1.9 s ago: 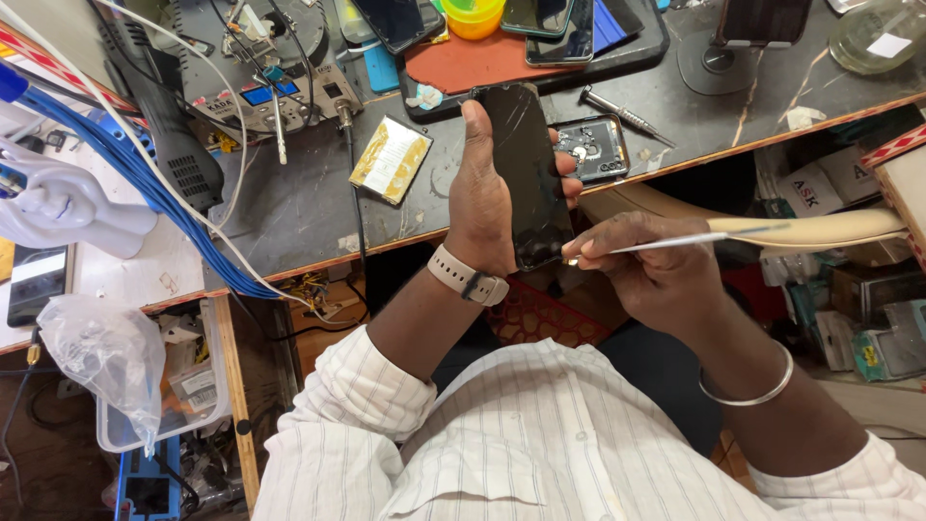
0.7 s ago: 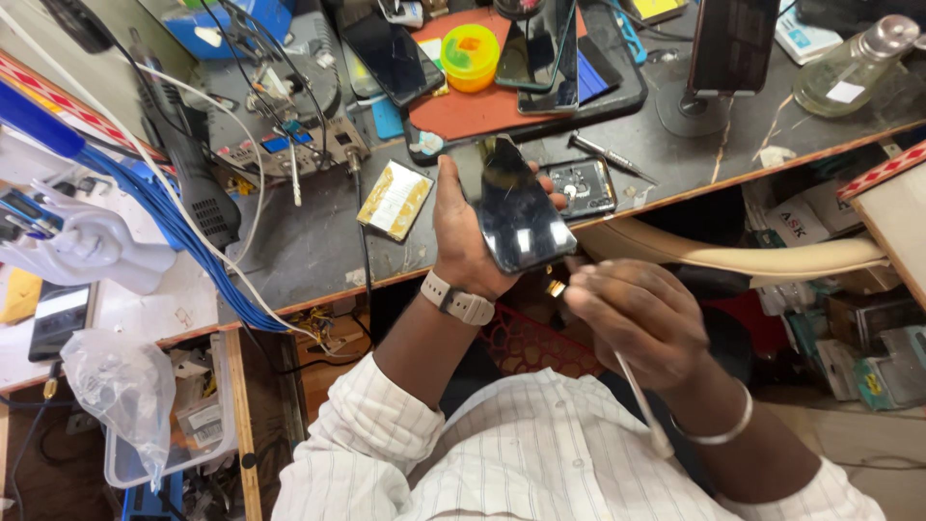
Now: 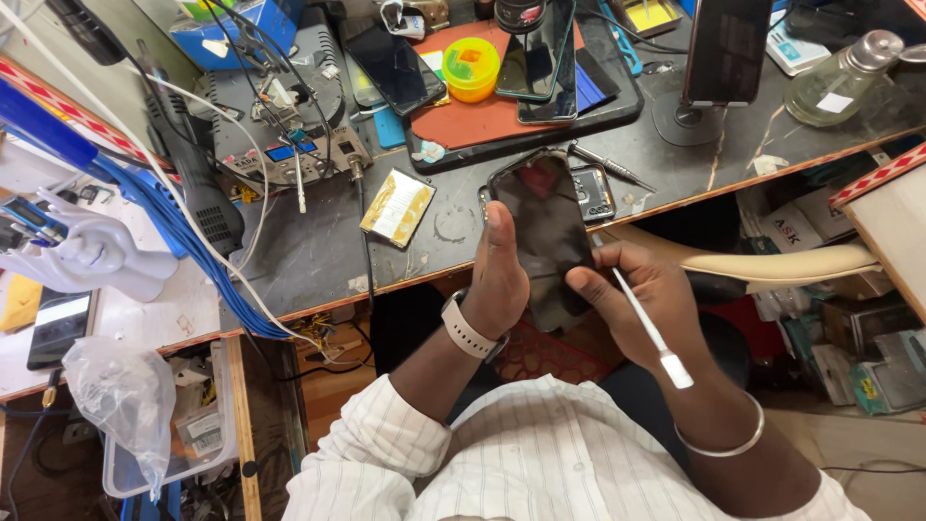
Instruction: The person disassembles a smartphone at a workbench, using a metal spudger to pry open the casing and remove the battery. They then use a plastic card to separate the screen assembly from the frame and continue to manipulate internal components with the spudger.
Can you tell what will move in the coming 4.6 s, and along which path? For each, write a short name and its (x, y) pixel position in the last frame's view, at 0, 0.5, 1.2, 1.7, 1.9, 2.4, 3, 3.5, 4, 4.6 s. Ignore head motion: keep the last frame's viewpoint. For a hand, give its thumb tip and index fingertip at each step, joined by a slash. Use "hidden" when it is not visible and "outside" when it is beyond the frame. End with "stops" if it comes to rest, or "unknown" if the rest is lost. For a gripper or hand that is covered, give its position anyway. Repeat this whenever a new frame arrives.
phone mid-frame, grey and black: (541, 239) (547, 240) (553, 232) (545, 224) (537, 222) (583, 266) (580, 266) (578, 269) (550, 261) (477, 216)
cracked phone screen with blue backing: (547, 239) (555, 238) (561, 230) (554, 221) (560, 222) (591, 291) (591, 291) (598, 294) (615, 351) (661, 426)
metal spudger: (644, 316) (672, 305) (684, 303) (692, 316) (673, 326) (679, 377) (721, 339) (724, 341) (764, 383) (735, 295)
left hand: (490, 210)/(549, 190) (501, 204)/(544, 212) (503, 194)/(562, 191) (482, 182)/(561, 164) (480, 194)/(550, 167) (528, 245)/(602, 240) (545, 246)/(605, 256) (554, 245)/(592, 275) (498, 204)/(579, 219) (421, 199)/(488, 179)
right hand: (568, 277)/(576, 271) (587, 262)/(579, 275) (588, 271)/(576, 276) (598, 271)/(592, 260) (597, 278)/(602, 267) (570, 302)/(587, 264) (601, 295)/(611, 266) (606, 302)/(614, 264) (632, 379)/(620, 348) (805, 477)/(785, 450)

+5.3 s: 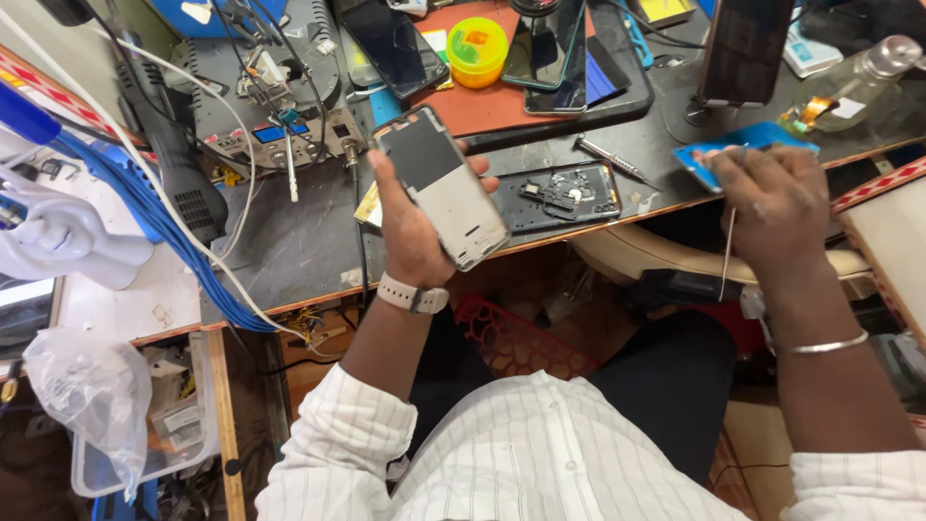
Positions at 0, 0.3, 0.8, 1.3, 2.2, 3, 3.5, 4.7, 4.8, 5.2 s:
phone mid-frame, grey and black: (441, 188) (467, 184) (456, 189) (452, 196) (440, 202) stops
cracked phone screen with blue backing: (744, 151) (735, 139) (721, 147) stops
metal spudger: (728, 249) (713, 195) (616, 274) (575, 226) (578, 286) (563, 268) (560, 265) (546, 257) (541, 249) (545, 240)
black phone back housing: (557, 198) (557, 198) (557, 198) (528, 163) stops
silver precision screwdriver: (615, 162) (615, 162) (615, 162) (598, 138) (609, 153) stops
left hand: (366, 158)/(453, 141) (392, 150)/(485, 142) (380, 161)/(473, 148) (378, 166)/(471, 152) (446, 194)/(447, 173) (447, 193)/(447, 169) (447, 192)/(448, 168) (449, 190)/(455, 172) stops
right hand: (725, 169)/(715, 156) (733, 178)/(744, 151) (575, 233)/(624, 222) (544, 193)/(587, 179) (539, 256)/(544, 244) (525, 241)/(528, 235) (520, 237)/(522, 231) (499, 220)/(506, 214) stops

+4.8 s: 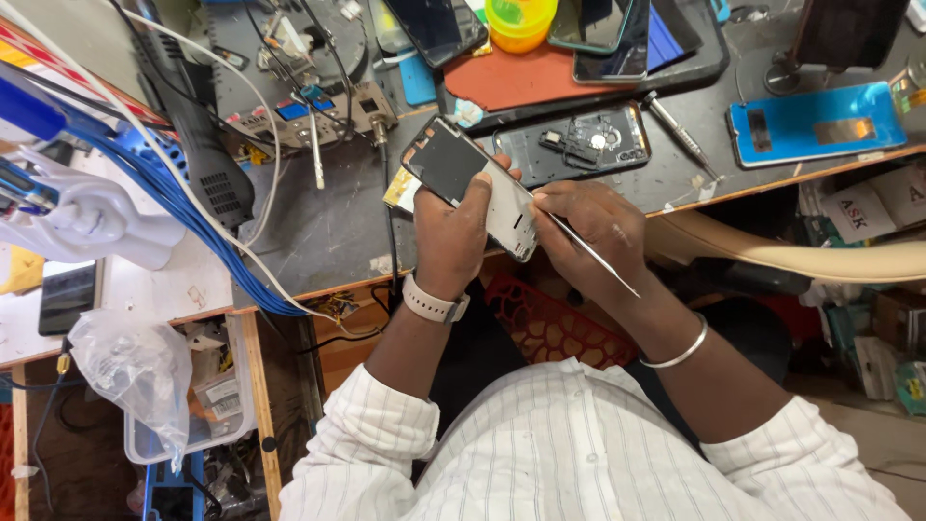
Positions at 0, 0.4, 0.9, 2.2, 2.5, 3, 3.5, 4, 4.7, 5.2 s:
phone mid-frame, grey and black: (472, 187) (473, 188) (471, 188) (470, 188) (467, 187) (464, 190) (464, 191) (467, 191) (445, 198) (462, 216)
metal spudger: (586, 249) (592, 239) (606, 236) (581, 248) (549, 222) (550, 224) (553, 239) (567, 243) (591, 337) hidden
left hand: (485, 178)/(491, 155) (483, 179)/(494, 160) (480, 176)/(489, 157) (480, 176)/(495, 162) (480, 176)/(492, 168) (479, 176)/(492, 166) (477, 177)/(491, 169) (477, 178)/(491, 170) (500, 244)/(476, 195) (492, 193)/(485, 165)
right hand: (534, 211)/(544, 204) (535, 210)/(546, 202) (538, 209)/(550, 201) (522, 208)/(533, 197) (503, 189)/(512, 176) (500, 189)/(509, 179) (503, 199)/(516, 189) (509, 200)/(518, 189) (563, 285)/(560, 271) outside

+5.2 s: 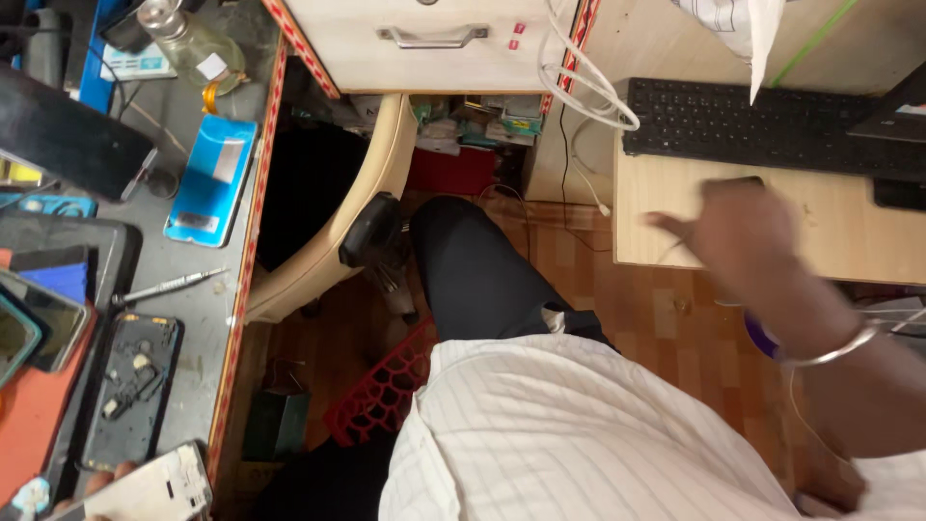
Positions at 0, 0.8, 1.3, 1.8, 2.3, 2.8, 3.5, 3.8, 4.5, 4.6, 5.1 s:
phone mid-frame, grey and black: (130, 496) (110, 512) outside outside (117, 520) (114, 519) stops
metal spudger: hidden hidden hidden (728, 205) (739, 197) hidden hidden hidden (753, 191) (758, 188) (733, 203)
working smartphone in dark red case: (731, 192) (688, 200) (680, 210) stops
left hand: (110, 463)/(91, 453) (97, 500)/(64, 495) (102, 516)/(89, 505) outside/(73, 507) (97, 520)/(71, 511) outside/(76, 512) outside/(87, 502) outside/(78, 514) outside/(73, 513) outside/(78, 512) (106, 516)/(80, 503)
right hand: (646, 226)/(710, 222) (647, 186)/(685, 183) (667, 163)/(707, 135) (731, 243)/(773, 227) (720, 237)/(779, 225) (664, 216)/(723, 209) (669, 212)/(723, 219) (733, 268)/(776, 239) (711, 211)/(788, 227) (716, 224)/(793, 232) (724, 257)/(768, 234)

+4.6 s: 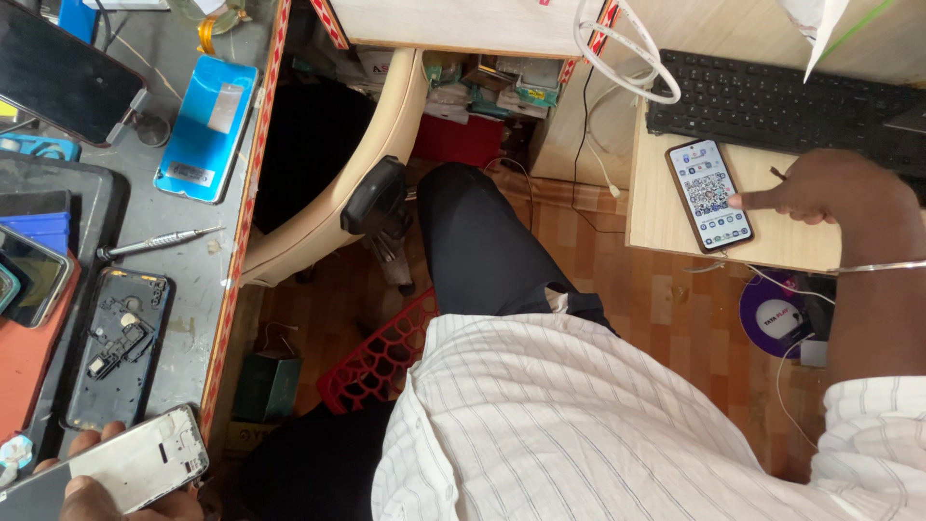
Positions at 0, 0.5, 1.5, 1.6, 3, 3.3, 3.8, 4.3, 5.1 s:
phone mid-frame, grey and black: (98, 470) (97, 471) (103, 473) (101, 473) (114, 477) stops
metal spudger: (780, 175) (752, 189) hidden hidden (716, 212) (642, 226) (683, 218) (759, 184) (759, 173)
left hand: (78, 481)/(64, 463) (93, 469)/(65, 455) (90, 476)/(55, 466) (86, 476)/(50, 464) (86, 500)/(64, 465) (74, 488)/(56, 454) (86, 489)/(68, 458) (77, 474)/(88, 447) (77, 474)/(70, 456)
right hand: (732, 211)/(810, 223) (736, 245)/(783, 224) (655, 189)/(654, 177) (591, 220)/(582, 201) (658, 225)/(718, 215) (596, 242)/(655, 200) (630, 239)/(685, 223) (735, 196)/(773, 190) (729, 176)/(764, 200)

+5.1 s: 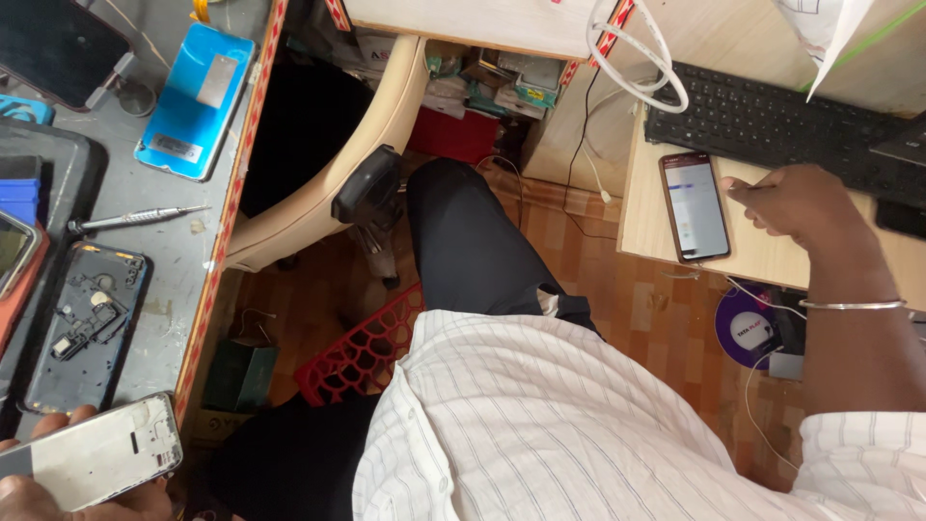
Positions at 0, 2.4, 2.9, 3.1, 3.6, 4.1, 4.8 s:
phone mid-frame, grey and black: (69, 460) (43, 474) (43, 474) (46, 468) (58, 433) (51, 428) (49, 431)
metal spudger: (752, 188) hidden hidden hidden (269, 279) (177, 337) (177, 336)
left hand: (25, 463)/(18, 443) outside/(17, 437) outside/(16, 439) outside/(21, 430) (36, 427)/(34, 399) (31, 424)/(18, 399) (29, 426)/(12, 400)

